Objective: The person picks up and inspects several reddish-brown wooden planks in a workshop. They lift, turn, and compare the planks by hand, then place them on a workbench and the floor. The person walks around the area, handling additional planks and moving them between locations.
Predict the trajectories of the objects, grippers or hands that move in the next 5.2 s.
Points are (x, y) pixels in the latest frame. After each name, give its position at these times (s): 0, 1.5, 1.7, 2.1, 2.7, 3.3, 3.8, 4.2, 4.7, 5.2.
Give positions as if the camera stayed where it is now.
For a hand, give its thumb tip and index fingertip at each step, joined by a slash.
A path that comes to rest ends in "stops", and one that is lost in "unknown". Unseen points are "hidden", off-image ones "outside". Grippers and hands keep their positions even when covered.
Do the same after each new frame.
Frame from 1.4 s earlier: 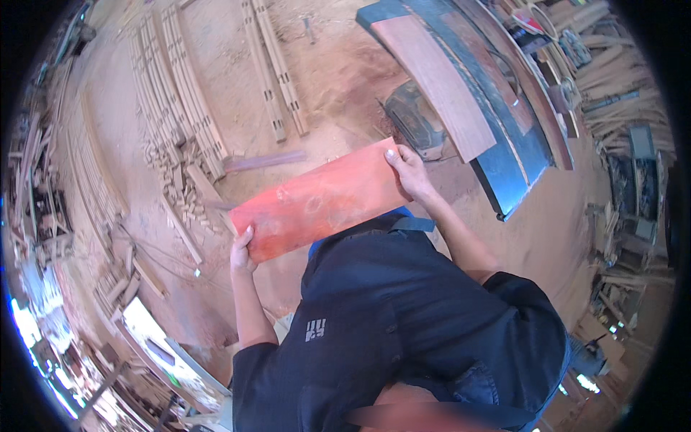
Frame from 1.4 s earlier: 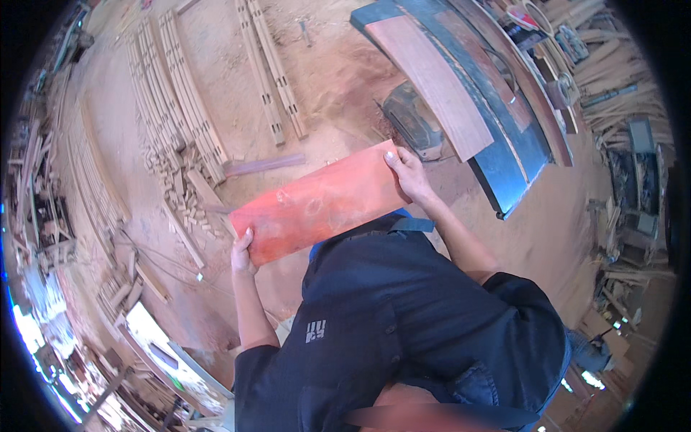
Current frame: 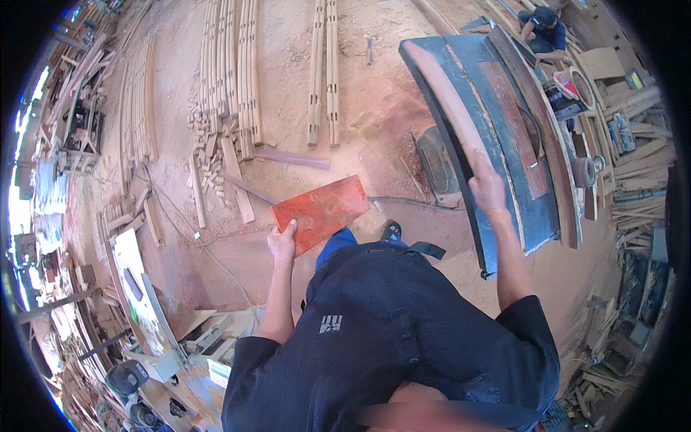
wide orange-red board: (321, 213) (307, 225) (317, 233) (330, 256) (281, 338) (267, 353) (255, 313) (335, 231) (485, 229) (492, 232)
short pinkish-brown plank: (452, 105) (364, 133) stops
left hand: (293, 222)/(291, 221) (280, 262)/(287, 265) (286, 271)/(293, 274) (295, 295)/(302, 299) (276, 381)/(285, 385) (273, 389)/(278, 394) (258, 355)/(270, 351) (261, 241)/(266, 239) (456, 183)/(457, 166) (484, 240)/(493, 222)
right hand: (475, 178)/(477, 148) (340, 170)/(343, 174) (349, 181)/(350, 184) (364, 208)/(365, 211) (287, 301)/(296, 298) (261, 323)/(266, 317) (254, 274)/(255, 275) (402, 229)/(397, 235) (493, 289)/(485, 286) (492, 285)/(477, 285)

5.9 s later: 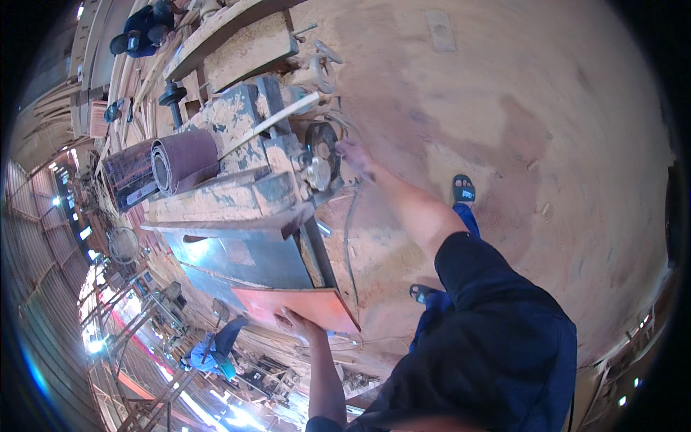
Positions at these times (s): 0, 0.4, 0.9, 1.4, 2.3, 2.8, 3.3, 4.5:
wide orange-red board: (296, 307) (310, 306) (314, 273) (314, 229) (266, 235) (225, 240) (210, 237) (232, 189)
left hand: (283, 309)/(275, 310) (293, 309)/(279, 315) (293, 298)/(278, 308) (299, 304)/(285, 303) (321, 343)/(326, 342) (305, 330)/(311, 330) (256, 332)/(259, 330) (212, 300)/(215, 300)
right hand: (336, 139)/(334, 146) (315, 109)/(318, 97) (326, 90)/(328, 79) (354, 285)/(353, 272) (269, 311)/(271, 300) (224, 303)/(224, 294) (190, 286)/(194, 284) (190, 225)/(192, 228)

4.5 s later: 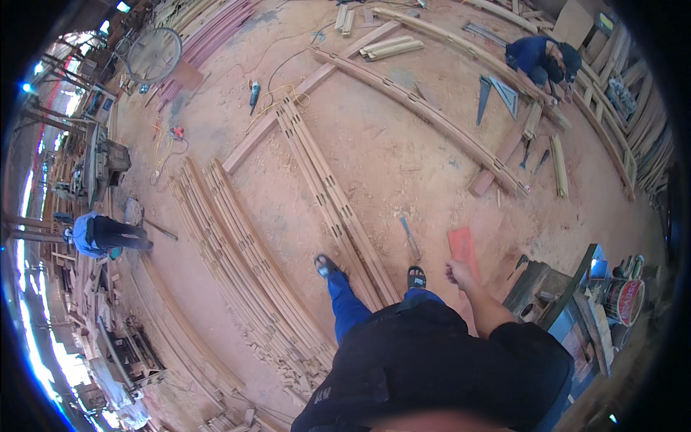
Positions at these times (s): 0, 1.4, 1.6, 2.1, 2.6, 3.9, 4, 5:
left hand: (342, 361)/(345, 364) (243, 188)/(248, 192) (238, 192)/(244, 197) (157, 148)/(160, 153) (174, 147)/(179, 151) (150, 145)/(153, 145) (150, 143)/(154, 143) (124, 157)/(127, 159)
right hand: (448, 260)/(447, 266) (297, 45)/(299, 46) (263, 48)/(267, 51) (241, 90)/(243, 90) (177, 77)/(179, 78) (162, 101)/(164, 100) (159, 103)/(162, 101) (140, 111)/(142, 110)

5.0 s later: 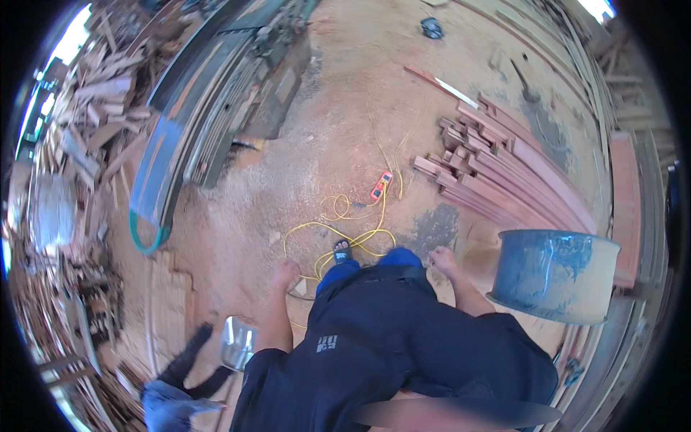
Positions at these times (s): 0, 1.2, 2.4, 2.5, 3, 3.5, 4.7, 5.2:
long curved red-and-white plank: (443, 85) (443, 85) (443, 93) (441, 94) (445, 76) (450, 71) (443, 71) (451, 60)
left hand: (295, 263)/(296, 264) (340, 63)/(341, 67) (402, 37)/(401, 37) (401, 37)/(401, 36) (401, 39)/(400, 38) (401, 39)/(400, 37) (400, 38)/(399, 36) (404, 41)/(407, 42)
right hand: (430, 252)/(432, 257) (442, 66)/(442, 71) (434, 86)/(431, 97) (433, 89)/(431, 98) (437, 78)/(430, 82) (430, 80)/(431, 73) (421, 72)/(417, 77) (420, 61)/(420, 67)

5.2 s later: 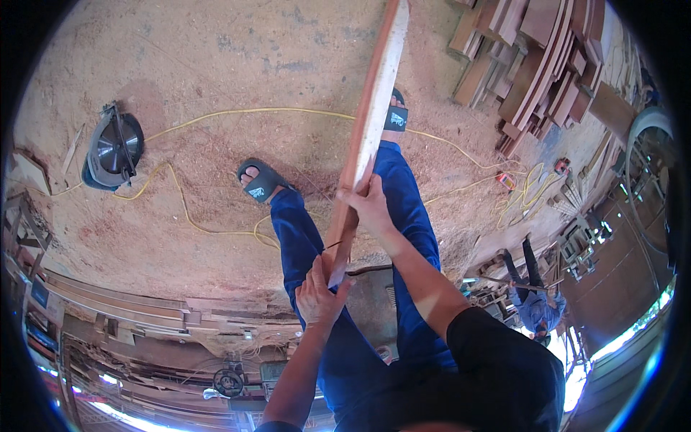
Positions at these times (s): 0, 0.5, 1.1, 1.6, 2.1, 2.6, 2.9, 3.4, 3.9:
long curved red-and-white plank: (369, 130) (369, 114) (395, 29) (395, 29) hidden hidden hidden hidden hidden
left hand: (352, 281)/(319, 259) (348, 278)/(313, 255) (273, 313)/(276, 312) (185, 237)/(198, 225) unknown
right hand: (344, 191)/(357, 181) (353, 163)/(365, 152) (540, 174)/(536, 176) unknown

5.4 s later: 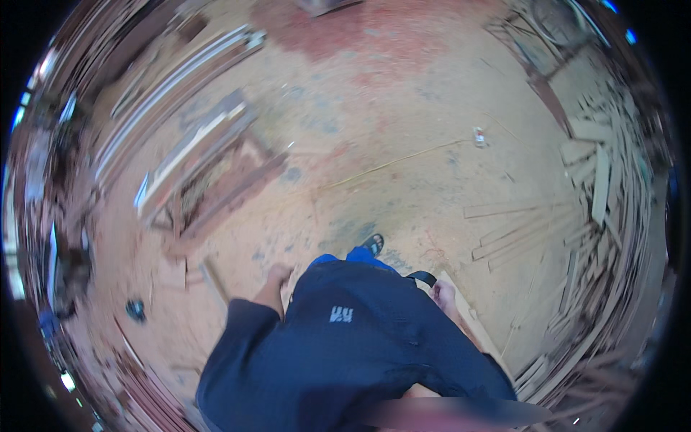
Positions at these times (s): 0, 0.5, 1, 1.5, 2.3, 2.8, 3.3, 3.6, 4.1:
left hand: (296, 266)/(292, 272) (357, 153)/(352, 157) (426, 30)/(423, 33) (474, 64)/(469, 66) (559, 79)/(556, 80) (586, 84)/(583, 84) (569, 61)/(567, 61) (564, 55)/(563, 57) (576, 42)/(574, 42)
right hand: (437, 280)/(436, 287) (473, 162)/(471, 167) (488, 163)/(488, 164) (548, 107)/(546, 108) (594, 140)/(592, 140) (595, 126)/(592, 125) (598, 114)/(597, 114) (605, 88)/(604, 89) (593, 85)/(593, 86)

